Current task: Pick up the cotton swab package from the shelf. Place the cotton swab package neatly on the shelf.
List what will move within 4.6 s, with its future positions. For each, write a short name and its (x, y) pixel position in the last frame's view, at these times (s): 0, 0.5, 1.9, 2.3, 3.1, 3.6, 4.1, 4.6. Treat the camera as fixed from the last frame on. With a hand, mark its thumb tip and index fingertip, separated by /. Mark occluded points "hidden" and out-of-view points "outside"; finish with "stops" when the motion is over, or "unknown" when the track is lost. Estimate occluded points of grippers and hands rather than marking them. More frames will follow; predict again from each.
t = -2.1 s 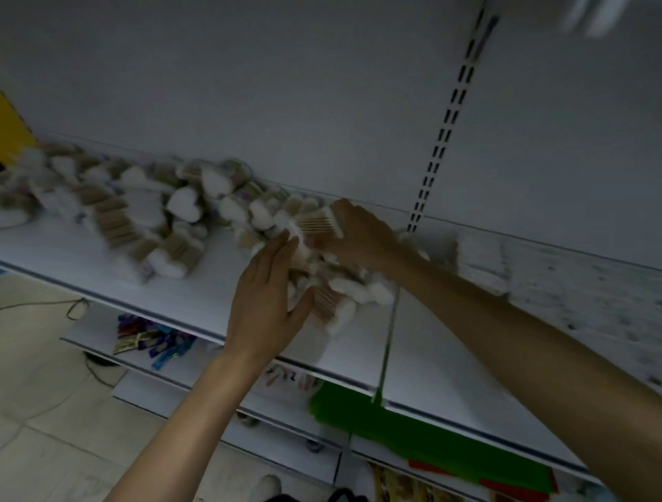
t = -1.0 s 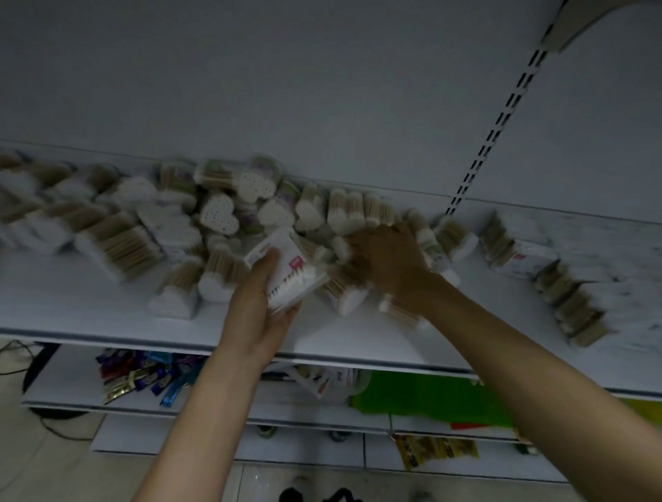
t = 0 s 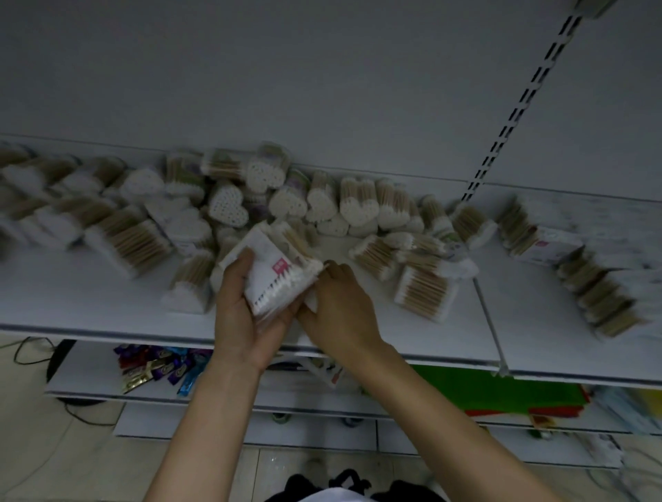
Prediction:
flat cotton swab packet: (269, 274) (250, 279) (329, 271) (429, 269) (551, 299) (562, 295) (559, 272) (573, 284)
flat cotton swab packet: (294, 243) (274, 250) (356, 263) (463, 264) (555, 268) (581, 278) (583, 262) (564, 263)
flat cotton swab packet: (373, 257) (373, 257) (373, 251) (448, 214) (554, 249) (557, 249) stops
left hand: (258, 249)/(277, 235) (246, 248)/(264, 238) (327, 244)/(345, 226) (456, 235)/(448, 221) (564, 280)/(541, 267) (586, 282)/(560, 264) (577, 275)/(546, 251) (534, 305)/(515, 259)
right hand: (298, 294)/(302, 276) (308, 273)/(300, 259) (380, 236)/(378, 251) (476, 216)/(463, 232) (551, 244)/(551, 220) (599, 264)/(590, 255) (598, 232)/(596, 218) (582, 280)/(561, 254)

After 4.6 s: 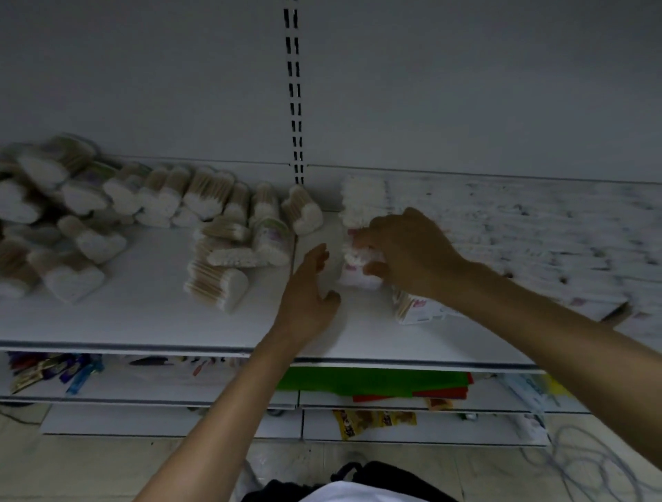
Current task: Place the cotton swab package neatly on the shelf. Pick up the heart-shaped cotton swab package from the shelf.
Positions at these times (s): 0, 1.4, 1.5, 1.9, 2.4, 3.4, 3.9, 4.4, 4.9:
flat cotton swab packet: (216, 284) (216, 284) (216, 284) (216, 284) (216, 284) (195, 281) (214, 271) (188, 291) (228, 277)
flat cotton swab packet: (228, 257) (228, 257) (228, 257) (228, 257) (231, 255) (224, 240) (232, 233) (207, 282) (232, 259)
left hand: (337, 289)/(322, 243) (381, 264)/(362, 236) (381, 265)/(362, 237) (375, 263)/(325, 223) (194, 336)/(161, 305) (158, 295)/(163, 254) (183, 297)/(195, 277) (155, 275)/(139, 243) (180, 276)/(199, 233)
right hand: (362, 262)/(349, 236) (351, 221)/(353, 187) (354, 211)/(355, 177) (363, 216)/(366, 183) (228, 274)/(241, 251) (172, 291)/(197, 254) (185, 257)/(225, 232) (174, 281)/(192, 278) (199, 280)/(201, 265)

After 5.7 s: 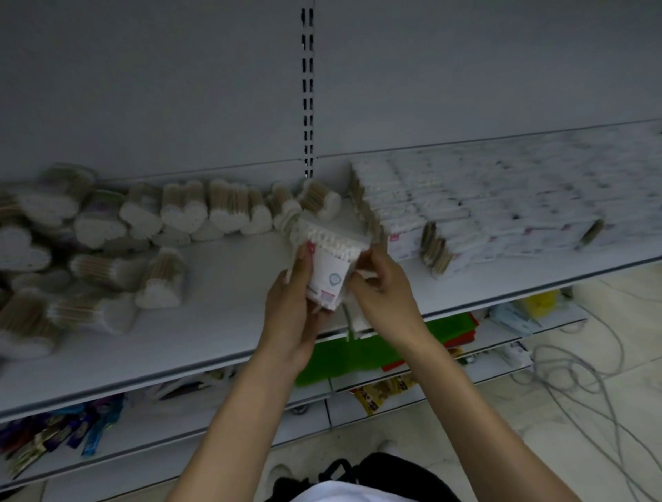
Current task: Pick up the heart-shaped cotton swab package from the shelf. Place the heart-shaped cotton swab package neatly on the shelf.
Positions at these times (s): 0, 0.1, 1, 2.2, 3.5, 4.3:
flat cotton swab packet: (330, 271) (355, 267) (413, 284) (417, 260) hidden (415, 261)
flat cotton swab packet: (339, 241) (366, 236) (481, 255) (446, 249) hidden hidden
heart-shaped cotton swab box: (320, 199) (320, 199) (320, 199) (320, 199) (314, 192) (276, 236)
heart-shaped cotton swab box: (282, 201) (282, 201) (282, 201) (282, 201) (282, 201) (267, 245)
heart-shaped cotton swab box: (294, 226) (294, 226) (294, 226) (294, 226) (294, 226) (276, 286)
left hand: (309, 249)/(325, 250) (335, 244)/(336, 252) (410, 278)/(394, 275) (422, 260)/(378, 232) (257, 298)/(245, 286) (272, 304)/(256, 258)
right hand: (344, 272)/(341, 254) (368, 256)/(372, 228) (462, 210)/(442, 206) (449, 246)/(452, 217) (279, 190)/(291, 175) (276, 237)/(278, 225)

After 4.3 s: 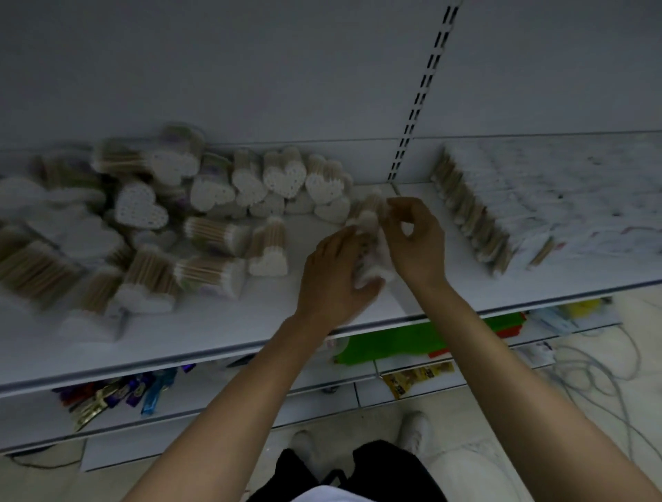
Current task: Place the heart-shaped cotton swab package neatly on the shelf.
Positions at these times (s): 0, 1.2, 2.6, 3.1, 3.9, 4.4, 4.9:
heart-shaped cotton swab box: (376, 214) (401, 197) (384, 166) stops
heart-shaped cotton swab box: (362, 223) (365, 202) (403, 227) (393, 189) (392, 183) stops
heart-shaped cotton swab box: (370, 264) (317, 237) (341, 259) (334, 254) (398, 227) (406, 227) (401, 208)
left hand: (385, 280)/(362, 234) (384, 241)/(386, 222) (361, 250)/(353, 227) (355, 264)/(344, 236) (379, 239)/(376, 239) (417, 254)/(391, 213) (390, 250)/(389, 206)
right hand: (391, 215)/(392, 203) (393, 212)/(400, 176) (390, 239)/(417, 205) (380, 205)/(403, 184) (399, 251)/(413, 216) (401, 231)/(418, 208) (396, 220)/(418, 203)

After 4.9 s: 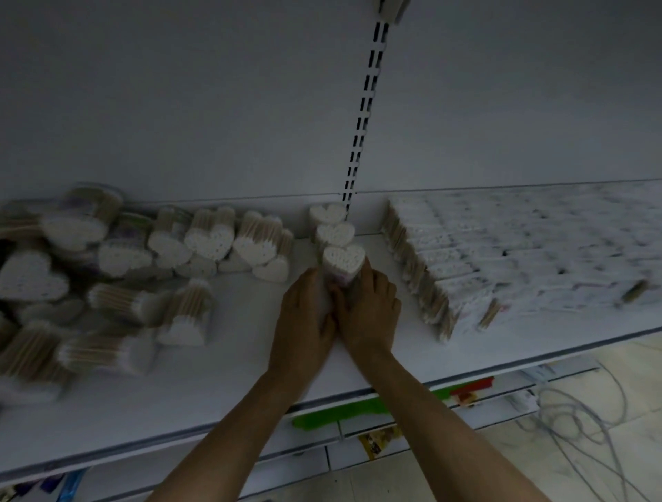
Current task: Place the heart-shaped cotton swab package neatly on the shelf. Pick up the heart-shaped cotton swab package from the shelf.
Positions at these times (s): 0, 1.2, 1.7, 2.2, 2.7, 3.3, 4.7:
heart-shaped cotton swab box: (186, 314) (186, 314) (207, 319) (236, 351) (356, 306) (350, 291) (353, 288)
heart-shaped cotton swab box: (109, 352) (109, 352) (109, 352) (109, 352) (109, 352) (109, 352) (153, 364)
left hand: (330, 312)/(324, 266) (145, 341)/(106, 304) (214, 352)/(167, 301) (248, 383)/(215, 329) (367, 340)/(330, 271) (355, 336)/(329, 279) (149, 392)/(87, 360)
right hand: (333, 281)/(362, 259) (203, 317)/(209, 275) (213, 311)/(218, 322) (208, 361)/(225, 315) (339, 328)/(370, 281) (335, 313)/(381, 268) (119, 392)/(138, 347)

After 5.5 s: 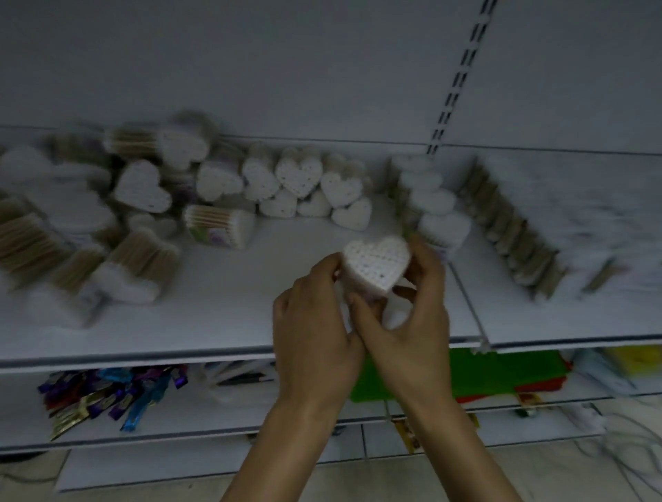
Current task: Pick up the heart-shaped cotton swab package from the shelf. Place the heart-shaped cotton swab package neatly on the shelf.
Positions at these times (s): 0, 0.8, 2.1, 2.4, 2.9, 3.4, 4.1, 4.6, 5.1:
heart-shaped cotton swab box: (373, 267) (442, 268) (440, 253) stops
heart-shaped cotton swab box: (342, 182) (342, 182) (330, 169) (324, 210) (345, 199) (315, 254) (375, 205) (357, 139) (363, 172)
heart-shaped cotton swab box: (299, 172) (299, 172) (299, 172) (282, 173) (298, 196) (257, 190) (250, 191) stops
heart-shaped cotton swab box: (353, 211) (353, 211) (353, 211) (338, 233) (309, 275) (301, 250) (282, 193) (312, 209) (288, 205)
left hand: (373, 298)/(348, 252) (447, 306)/(420, 254) (286, 277)/(254, 230) (322, 269)/(297, 174) (283, 323)/(303, 245) (303, 279)/(303, 213) (396, 259)/(373, 205) (326, 219)/(323, 170) (329, 253)/(343, 220)
right hand: (352, 295)/(402, 235) (435, 291)/(484, 248) (318, 163)/(339, 166) (297, 208)/(328, 209) (338, 174)/(352, 182) (325, 219)/(348, 211) (383, 163)/(391, 145) (348, 144)/(376, 108) (370, 174)/(374, 166)

